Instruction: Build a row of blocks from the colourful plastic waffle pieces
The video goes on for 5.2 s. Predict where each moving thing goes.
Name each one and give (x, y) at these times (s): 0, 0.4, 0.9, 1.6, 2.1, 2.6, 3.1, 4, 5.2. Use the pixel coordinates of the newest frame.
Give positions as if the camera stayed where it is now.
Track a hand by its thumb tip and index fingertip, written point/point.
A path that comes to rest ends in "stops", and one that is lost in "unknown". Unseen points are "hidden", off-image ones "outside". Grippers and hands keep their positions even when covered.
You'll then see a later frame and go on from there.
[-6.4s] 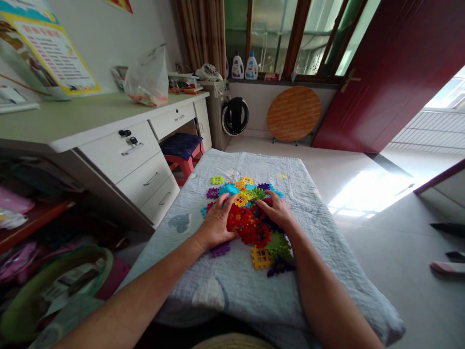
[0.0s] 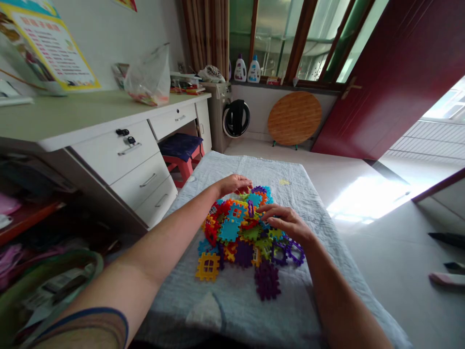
pile of colourful plastic waffle pieces: (246, 231) (250, 235) (250, 241) (248, 230) (247, 230) (243, 227) (246, 232) (241, 229) (241, 228)
purple waffle piece: (267, 280) (267, 280) (267, 280) hidden hidden (250, 251) (254, 257) stops
left hand: (254, 184)/(253, 190) (268, 202)/(263, 185) (263, 208)/(268, 206) (286, 314)/(288, 295) (263, 275)/(269, 272) (256, 272)/(267, 263) (220, 281)/(214, 230) (210, 209)/(210, 202) (208, 211)/(209, 207)
right hand: (268, 219)/(261, 219) (285, 200)/(284, 203) (275, 209)/(271, 203) (279, 210)/(278, 212) (286, 207)/(276, 204) (284, 226)/(289, 225) (273, 220)/(270, 211) (282, 239)/(273, 219) (262, 220)/(258, 214)

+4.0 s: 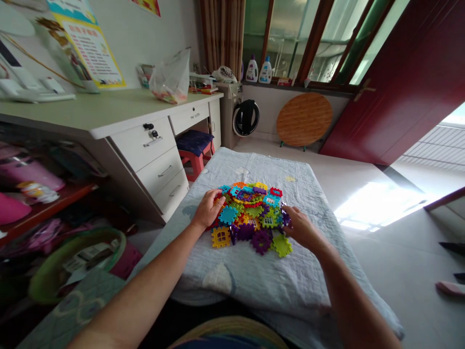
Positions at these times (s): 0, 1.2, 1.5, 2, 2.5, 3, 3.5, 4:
light blue waffle piece: (228, 215) (228, 215) (228, 215) (228, 215) (228, 215) (223, 217) (272, 192) (275, 208)
right hand: (287, 227)/(279, 209) (269, 208)/(266, 204) (279, 201)/(275, 198) (273, 206)/(274, 198) (269, 210)/(271, 198) (230, 230)/(222, 215) (273, 196)/(273, 186) (279, 206)/(275, 202)

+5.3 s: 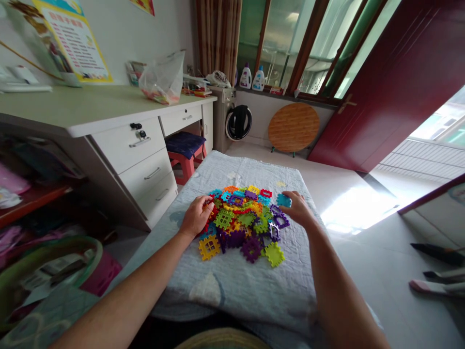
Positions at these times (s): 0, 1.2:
light blue waffle piece: (284, 201) (297, 193)
right hand: (280, 206)/(281, 194) (297, 197)/(296, 188)

